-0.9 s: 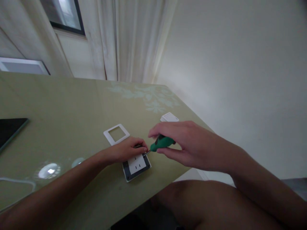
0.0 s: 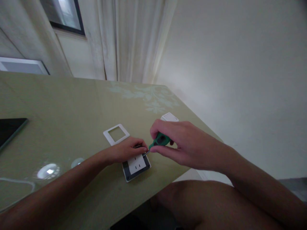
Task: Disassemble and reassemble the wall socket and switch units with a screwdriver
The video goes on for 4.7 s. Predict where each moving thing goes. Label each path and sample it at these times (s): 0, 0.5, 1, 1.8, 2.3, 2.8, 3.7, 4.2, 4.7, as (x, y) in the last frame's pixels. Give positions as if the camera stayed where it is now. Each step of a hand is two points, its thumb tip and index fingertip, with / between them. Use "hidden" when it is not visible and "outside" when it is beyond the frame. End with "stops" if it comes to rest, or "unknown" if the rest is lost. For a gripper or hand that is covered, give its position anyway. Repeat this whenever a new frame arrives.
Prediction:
green-handled screwdriver: (157, 142) (157, 141) (158, 138) (156, 142) (158, 135) (157, 137) (160, 138) (186, 132) (197, 129)
wall socket unit with dark border: (136, 165) (136, 165) (136, 165) (136, 166) (137, 165) (137, 166) (140, 167) (143, 164) (143, 164)
white square socket cover frame: (116, 134) (116, 134) (116, 134) (116, 134) (116, 134) (116, 134) (116, 134) (116, 135) (137, 157)
left hand: (150, 150)/(146, 153) (149, 150)/(146, 154) (149, 150)/(146, 153) (149, 149)/(144, 153) (149, 149)/(144, 153) (149, 148)/(144, 152) (149, 146)/(144, 150) (117, 142)/(118, 128) (130, 167)/(139, 143)
right hand: (152, 145)/(154, 139) (150, 148)/(148, 132) (151, 142)/(157, 135) (154, 148)/(155, 141) (150, 143)/(156, 132) (152, 145)/(156, 133) (151, 134)/(162, 128) (178, 129)/(188, 123) (193, 121)/(202, 119)

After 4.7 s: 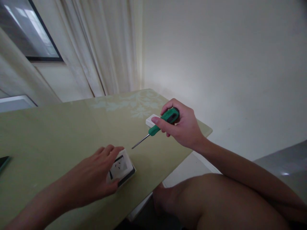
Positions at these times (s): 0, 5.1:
green-handled screwdriver: (158, 127) (127, 225)
white square socket cover frame: (119, 166) (144, 133)
left hand: (116, 177)/(124, 152) outside
right hand: (150, 122)/(163, 116) outside

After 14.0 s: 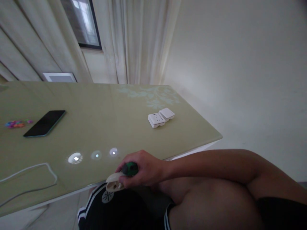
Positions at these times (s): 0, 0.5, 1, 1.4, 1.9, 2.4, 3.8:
green-handled screwdriver: (130, 169) (131, 168) (134, 164) (136, 159) stops
cream earbud case: (115, 183) (117, 183) (118, 185) (121, 183) (121, 183) (121, 185) (121, 186)
right hand: (118, 188)/(117, 176) (119, 187)/(117, 175) (120, 184)/(117, 176) (123, 179)/(119, 173) stops

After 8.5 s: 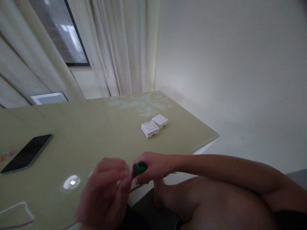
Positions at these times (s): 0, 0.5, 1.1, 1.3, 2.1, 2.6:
green-handled screwdriver: (140, 168) (150, 166) (147, 170) (143, 169) (142, 134) (143, 134)
wall socket unit with dark border: (150, 130) (151, 129) (131, 142) (131, 142) (134, 152) (133, 151)
white square socket cover frame: (150, 128) (150, 127) (103, 131) (102, 132) (98, 136) (98, 136)
right hand: (136, 188)/(132, 183) (147, 182)/(143, 177) (142, 191)/(139, 182) (137, 191)/(136, 182) (134, 127)/(142, 133) (134, 126)/(143, 132)

